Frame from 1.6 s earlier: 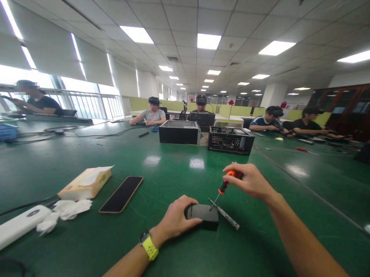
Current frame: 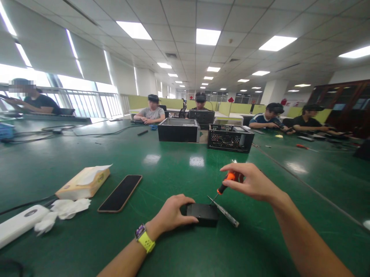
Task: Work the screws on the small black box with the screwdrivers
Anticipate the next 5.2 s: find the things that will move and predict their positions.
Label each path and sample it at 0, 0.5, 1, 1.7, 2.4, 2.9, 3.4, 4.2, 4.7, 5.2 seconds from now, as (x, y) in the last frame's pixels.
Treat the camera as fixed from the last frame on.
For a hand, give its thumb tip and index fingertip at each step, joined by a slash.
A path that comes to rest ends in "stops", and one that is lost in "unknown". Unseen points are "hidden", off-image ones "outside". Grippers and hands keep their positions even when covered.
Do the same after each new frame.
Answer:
small black box: (202, 214) (206, 230) (206, 229) (207, 229) (206, 226) (206, 224) (206, 220) (205, 214) stops
orange-handled screwdriver: (223, 187) (231, 202) (223, 210) (221, 209) (222, 208) (218, 204) (221, 204) (220, 195) (222, 180) (220, 190)
left hand: (199, 223)/(195, 206) (205, 243)/(196, 225) (204, 240)/(196, 225) (205, 240)/(197, 225) (204, 234)/(198, 219) (203, 232)/(199, 218) (202, 226)/(199, 213) (201, 221)/(198, 206) (203, 217)/(199, 205) (203, 217)/(199, 205)
right hand: (224, 183)/(221, 175) (230, 199)/(227, 191) (225, 200)/(227, 201) (224, 202)/(223, 198) (223, 201)/(220, 193) (225, 198)/(217, 188) (223, 197)/(218, 187) (221, 192)/(224, 189) (228, 179)/(227, 178) (231, 227)/(233, 219)

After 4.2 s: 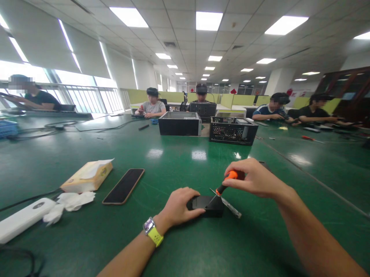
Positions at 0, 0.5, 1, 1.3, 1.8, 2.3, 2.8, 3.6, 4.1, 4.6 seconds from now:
orange-handled screwdriver: (222, 188) (224, 172) (221, 182) stops
clear-handled tester screwdriver: (227, 204) (227, 204) (227, 204) (242, 197) (239, 204) (239, 205) (240, 204) (241, 198) (241, 199) (238, 195)
right hand: (223, 184)/(227, 181) (230, 172)/(230, 170) (233, 218)/(235, 210) (253, 203)/(254, 203) (253, 209)/(254, 207) (252, 208)/(252, 206) (253, 207)/(255, 207) (251, 192)/(257, 204) (250, 192)/(256, 202) (248, 183)/(249, 190)

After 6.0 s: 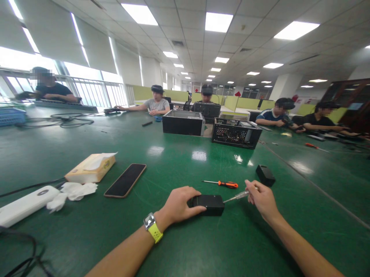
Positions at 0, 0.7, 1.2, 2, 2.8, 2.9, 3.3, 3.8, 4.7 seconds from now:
clear-handled tester screwdriver: (239, 196) (235, 198) (238, 200) (230, 201) (229, 201) (228, 203) (227, 201) (222, 199) (247, 198)
right hand: (244, 182)/(247, 193) (238, 184)/(244, 196) (240, 188)/(247, 195) (232, 190)/(236, 200) (230, 194)/(237, 203) (230, 194)/(237, 204) (229, 194)/(232, 206) (230, 193)/(235, 206) (214, 206)/(212, 200)

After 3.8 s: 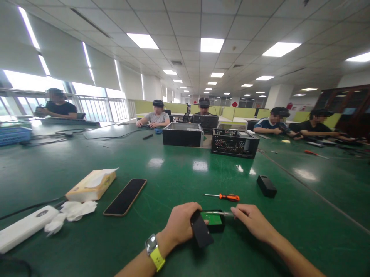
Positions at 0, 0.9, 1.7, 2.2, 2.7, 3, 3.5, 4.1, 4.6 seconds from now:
small black box: (209, 221) (212, 216) (214, 219) (276, 177) (293, 192) (297, 196) stops
small black box: (267, 185) (267, 185) (267, 185) (267, 185) (267, 185) (266, 183) (208, 223) stops
orange-handled screwdriver: (224, 196) (224, 196) (224, 196) (224, 196) (224, 196) (224, 196) (223, 196) (235, 186) (238, 201)
clear-handled tester screwdriver: (224, 214) (248, 212) stops
left hand: (207, 223)/(202, 214) (210, 224)/(198, 213) (207, 228)/(203, 212) (201, 217)/(200, 210) (203, 222)/(203, 216) (201, 218)/(202, 208) (207, 232)/(205, 214) stops
right hand: (232, 207)/(239, 221) (216, 221)/(214, 216) (217, 230)/(215, 213) (282, 184)/(287, 185) (275, 185)/(287, 184) (262, 184)/(268, 185) (225, 210)/(221, 197) (248, 186)/(246, 189) (250, 190)/(247, 191)

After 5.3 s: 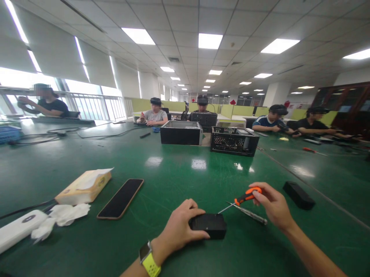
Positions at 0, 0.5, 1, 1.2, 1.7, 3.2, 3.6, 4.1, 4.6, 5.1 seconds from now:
orange-handled screwdriver: (240, 200) (223, 193) (225, 193) (230, 198) (230, 198) (221, 203) (221, 203) (221, 205) (220, 206) (225, 210)
left hand: (210, 241)/(206, 216) (211, 239)/(206, 215) (207, 235)/(206, 213) stops
right hand: (253, 191)/(249, 189) (226, 186)/(218, 178) (230, 187)/(221, 174) (227, 189)/(224, 175) (230, 190)/(225, 180) (224, 194)/(223, 188) (225, 193)/(223, 188) (224, 194)/(223, 189) (225, 199)/(219, 189) (225, 200)/(218, 183)

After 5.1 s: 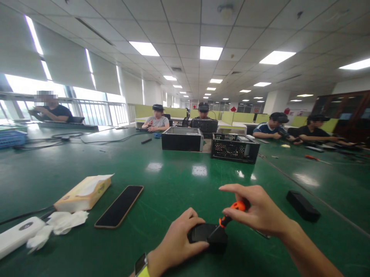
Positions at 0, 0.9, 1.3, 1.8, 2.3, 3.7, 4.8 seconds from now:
orange-handled screwdriver: (225, 220) (231, 218) (235, 206) (235, 207) (235, 204) stops
clear-handled tester screwdriver: (251, 225) (251, 225) (251, 225) (251, 225) (251, 229) (238, 234) (252, 227)
right hand: (226, 210)/(219, 191) (232, 201)/(232, 204) (243, 201)/(242, 203) (245, 206)/(248, 206) (248, 225)/(250, 223) (240, 238)/(244, 238) (219, 249)/(215, 220)

